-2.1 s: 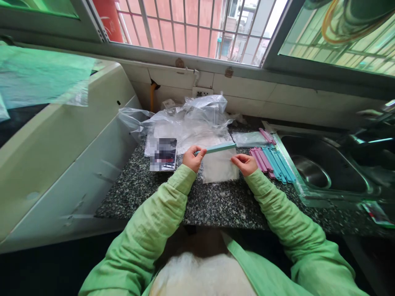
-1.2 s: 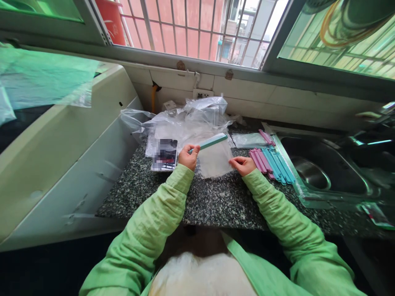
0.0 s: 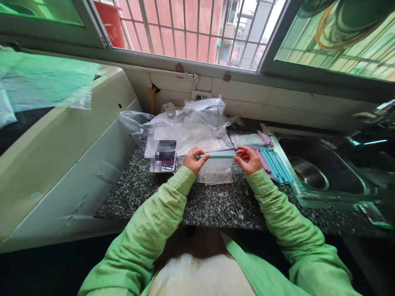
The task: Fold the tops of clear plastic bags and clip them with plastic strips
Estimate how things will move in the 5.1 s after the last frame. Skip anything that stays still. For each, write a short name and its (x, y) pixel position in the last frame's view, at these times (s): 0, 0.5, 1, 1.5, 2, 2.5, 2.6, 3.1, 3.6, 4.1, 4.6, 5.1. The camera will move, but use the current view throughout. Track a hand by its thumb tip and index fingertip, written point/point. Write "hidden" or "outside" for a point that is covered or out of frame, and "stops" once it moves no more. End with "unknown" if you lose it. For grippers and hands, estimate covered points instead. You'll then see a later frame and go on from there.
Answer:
teal plastic sealing clip: (218, 156) (221, 162) (237, 139) (260, 125) (264, 132) (260, 131) hidden hidden hidden hidden hidden hidden
small folded clear plastic bag: (217, 169) (226, 176) (253, 154) (262, 134) (264, 133) (259, 134) (248, 140) stops
large clear zip bag: hidden hidden hidden hidden hidden hidden (206, 118) (206, 118) (210, 119) (207, 118) (206, 117) (217, 129)
left hand: (209, 155)/(205, 157) (218, 160)/(213, 161) (235, 149)/(229, 148) (244, 135)/(240, 127) (247, 142)/(245, 135) (236, 141)/(235, 139) (232, 141)/(231, 139) (222, 146)/(220, 144) (212, 130)/(212, 131) (193, 112)/(192, 108) (194, 102)/(192, 107) (190, 136)/(190, 136)
right hand: (234, 157)/(235, 149) (234, 165)/(233, 162) (253, 147)/(250, 144) (268, 136)/(269, 135) (269, 139)/(270, 138) (263, 132)/(265, 132) (256, 126)/(256, 127) (238, 117)/(235, 116) (225, 111)/(225, 110) (220, 104)/(218, 105) (220, 108)/(221, 104) (244, 131)/(242, 135)

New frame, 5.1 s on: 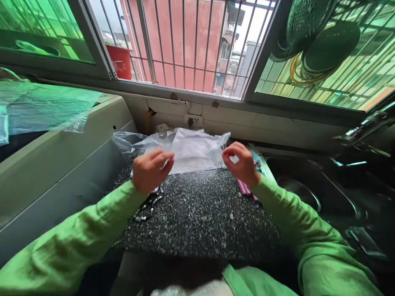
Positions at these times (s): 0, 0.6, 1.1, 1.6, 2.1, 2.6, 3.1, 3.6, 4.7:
large clear zip bag: (197, 152) (194, 218) (193, 229) (194, 226) (196, 228) (190, 224) (189, 226) (189, 219) (188, 216)
left hand: (172, 159)/(174, 158) (162, 261)/(168, 257) (163, 279)/(167, 274) (161, 283)/(167, 278) (169, 196)/(168, 193) (165, 200)/(165, 195) (155, 271)/(165, 265) (160, 263)/(165, 262) (157, 255)/(162, 253)
right hand: (224, 154)/(223, 157) (222, 238)/(221, 239) (214, 184)/(222, 192) (221, 184)/(224, 188) (222, 185)/(225, 189) (219, 183)/(223, 189) (222, 224)/(218, 224) (225, 218)/(225, 221) (227, 225)/(225, 221)

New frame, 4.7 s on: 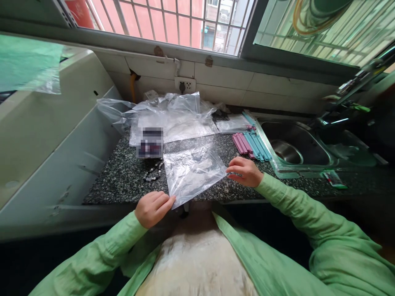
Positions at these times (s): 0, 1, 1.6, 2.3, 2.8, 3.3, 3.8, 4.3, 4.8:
large clear zip bag: (193, 172) (191, 171) (195, 176) (197, 182) (195, 184) (202, 185) (204, 188) (211, 194) (216, 196)
left hand: (171, 202)/(176, 199) (163, 199)/(171, 195) (169, 208)/(173, 203) (174, 205)/(177, 203) (173, 204)/(176, 201) (170, 207)/(177, 203) (184, 206)/(185, 210) (190, 208)/(189, 217) (190, 210)/(186, 220)
right hand: (228, 175)/(226, 172) (230, 170)/(228, 172) (234, 170)/(232, 168) (226, 161)/(228, 164) (215, 164)/(216, 165) (219, 167)/(220, 167) (175, 161)/(172, 162) (177, 170)/(176, 175) (182, 163)/(186, 163)

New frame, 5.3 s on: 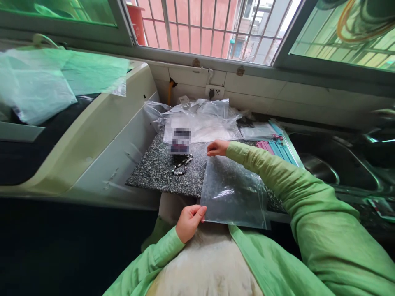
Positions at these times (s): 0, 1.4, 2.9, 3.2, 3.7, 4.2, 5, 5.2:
large clear zip bag: (233, 192) (221, 198) (206, 183) (197, 184) (180, 199) (167, 200) stops
left hand: (207, 206)/(201, 222) (198, 161)/(195, 169) (204, 154)/(199, 158) (188, 158)/(184, 163) (159, 172)/(157, 174) (140, 176)/(137, 184) (135, 176)/(133, 181) (152, 178)/(149, 167)
right hand: (207, 155)/(211, 155) (218, 165)/(220, 166) (220, 160)/(220, 160) (216, 177)/(218, 175) (194, 182)/(199, 183) (194, 181)/(196, 182) (200, 179)/(203, 181) (197, 179)/(200, 181)

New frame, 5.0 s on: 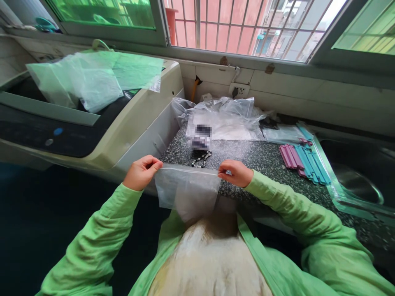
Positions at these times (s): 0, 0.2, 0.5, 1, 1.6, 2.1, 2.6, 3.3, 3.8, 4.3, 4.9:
large clear zip bag: (188, 191) (189, 189) (194, 190) (198, 191) (191, 181) (198, 185) (208, 198) (211, 196) (214, 195) (216, 193) (217, 192)
left hand: (163, 163)/(160, 167) (177, 166)/(175, 157) (192, 173)/(189, 175) (190, 177)/(187, 181) (173, 168)/(170, 173) (179, 168)/(176, 173) (198, 180)/(196, 186) (207, 177)/(205, 182) (212, 174)/(210, 179) (214, 172)/(212, 176) (214, 172)/(212, 176)
right hand: (219, 174)/(221, 176) (216, 173)/(219, 176) (212, 172)/(215, 175) (208, 171)/(212, 174) (224, 183)/(228, 186) (230, 192)/(237, 196) (219, 173)/(222, 175) (228, 172)/(232, 176) (229, 171)/(232, 174) (230, 168)/(237, 172) (231, 170)/(237, 173)

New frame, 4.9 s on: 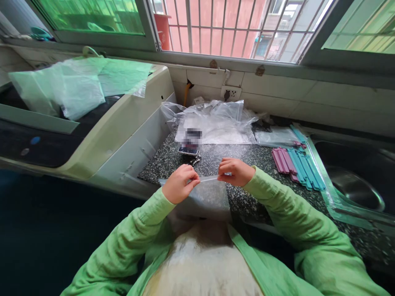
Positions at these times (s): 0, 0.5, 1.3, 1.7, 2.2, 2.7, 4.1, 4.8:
large clear zip bag: (201, 201) (203, 202) (208, 201) (209, 200) (210, 203) (214, 203) (224, 200) (224, 201)
left hand: (200, 179)/(198, 184) (202, 180)/(200, 184) (203, 179)/(200, 182) (198, 179)/(197, 182) (203, 180)/(201, 184) (205, 180)/(203, 184) (217, 168)/(214, 170) (216, 168)/(213, 170)
right hand: (216, 177)/(224, 181) (218, 177)/(222, 179) (219, 173)/(222, 176) (221, 171)/(224, 175) (218, 178)/(223, 181) (220, 177)/(226, 179) (233, 170)/(239, 172) (227, 169)/(230, 172)

